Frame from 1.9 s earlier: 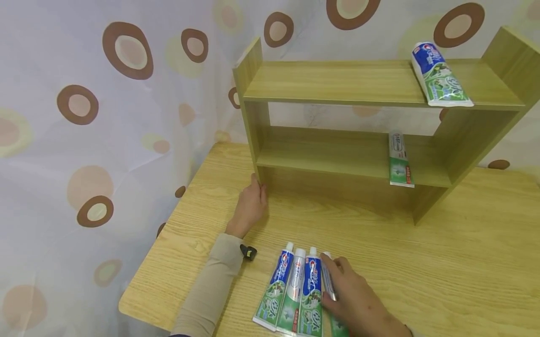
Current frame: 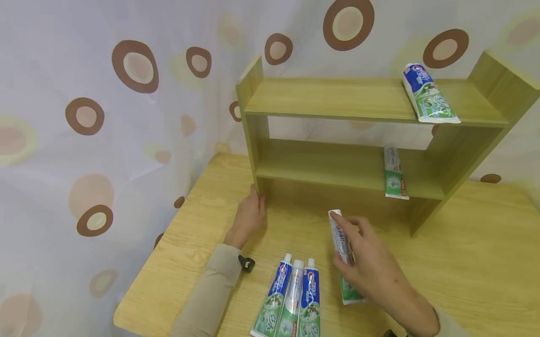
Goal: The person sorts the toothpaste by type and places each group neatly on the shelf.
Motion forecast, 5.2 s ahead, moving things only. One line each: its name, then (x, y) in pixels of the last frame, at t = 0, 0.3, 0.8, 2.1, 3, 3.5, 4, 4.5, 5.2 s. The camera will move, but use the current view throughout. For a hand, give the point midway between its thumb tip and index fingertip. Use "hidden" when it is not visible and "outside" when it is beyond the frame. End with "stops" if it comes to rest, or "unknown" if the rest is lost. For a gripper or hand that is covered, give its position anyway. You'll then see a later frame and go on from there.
silver and green toothpaste tube: (344, 256) (341, 255) (343, 246) (368, 178) (369, 175) (362, 171) (360, 167) stops
right hand: (337, 231) (334, 230) (337, 221) (363, 156) (366, 156) (359, 152) (358, 149) (359, 150) (361, 155)

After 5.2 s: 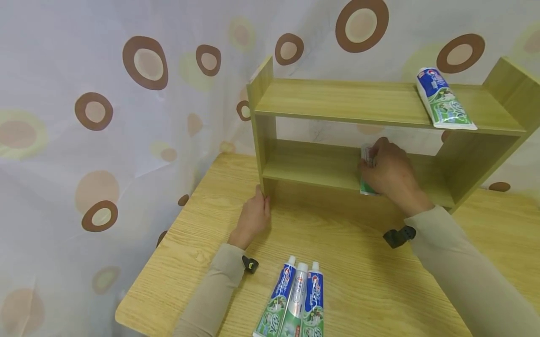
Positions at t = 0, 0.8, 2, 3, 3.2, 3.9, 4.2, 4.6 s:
blue and green Crest toothpaste tube: (314, 307) (314, 307) (314, 307) (314, 307) (313, 308) (315, 307) (316, 304) (321, 298)
right hand: (370, 158) (377, 177) (328, 238) (310, 277) (310, 277) (309, 279) (306, 277) (311, 268)

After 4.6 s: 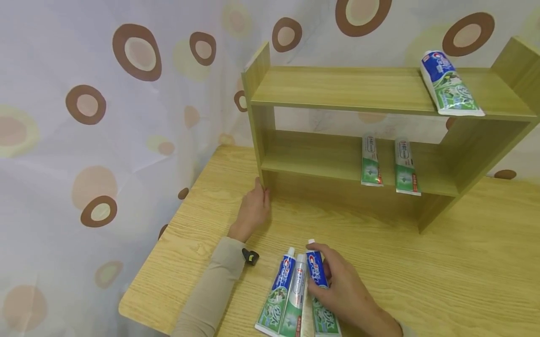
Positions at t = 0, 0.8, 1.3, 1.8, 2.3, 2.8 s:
blue and green Crest toothpaste tube: (321, 290) (333, 262) (336, 241) (359, 206) (380, 171) (394, 132)
right hand: (312, 260) (326, 230) (329, 211) (352, 176) (376, 143) (394, 102)

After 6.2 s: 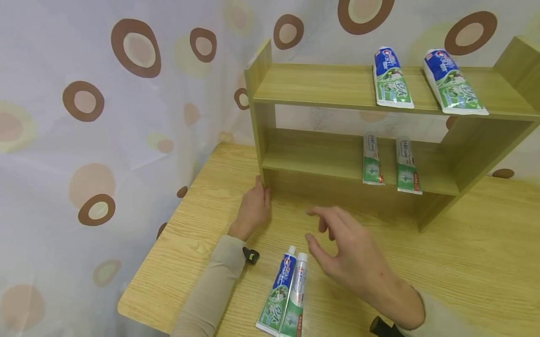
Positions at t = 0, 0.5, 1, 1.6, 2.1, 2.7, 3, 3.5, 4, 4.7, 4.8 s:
silver and green toothpaste tube: (296, 297) (296, 297) (296, 297) (296, 298) (303, 302) (306, 299) (308, 292) (312, 267) (315, 224) (321, 189) (321, 185)
right hand: (313, 222) (295, 251) (295, 261) (299, 267) (298, 272) (298, 274) (299, 267) (303, 241) (306, 202) (314, 169) (315, 165)

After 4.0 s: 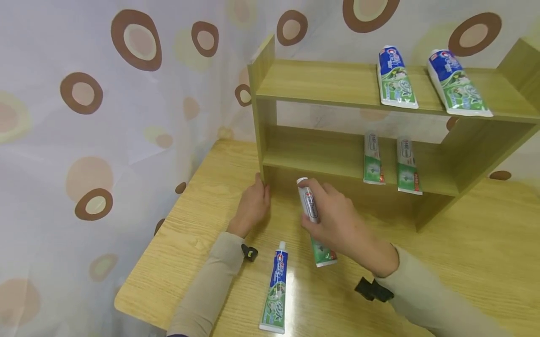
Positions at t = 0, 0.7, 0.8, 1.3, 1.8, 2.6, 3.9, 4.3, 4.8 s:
silver and green toothpaste tube: (315, 222) (321, 188) (321, 184) (323, 163) (326, 151) stops
right hand: (306, 200) (315, 167) (316, 163) (321, 141) (326, 133) (330, 129) (309, 198) (299, 219) (289, 235)

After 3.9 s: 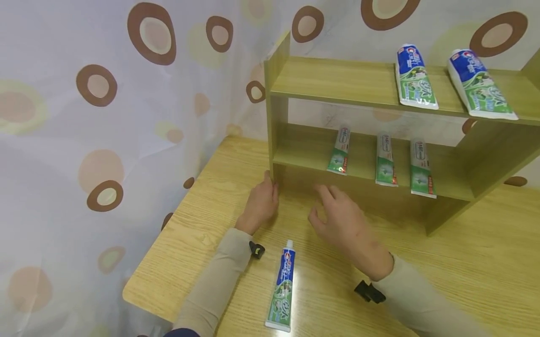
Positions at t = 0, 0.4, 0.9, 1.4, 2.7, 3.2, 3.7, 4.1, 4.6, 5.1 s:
blue and green Crest toothpaste tube: (284, 287) (284, 287) (284, 287) (283, 286) (295, 279) (307, 248) (314, 220) (322, 198) (328, 162) (332, 130)
right hand: (319, 197) (307, 218) (297, 234) (286, 247) (289, 240) (298, 211) (302, 183) (304, 159) (304, 121) (314, 85)

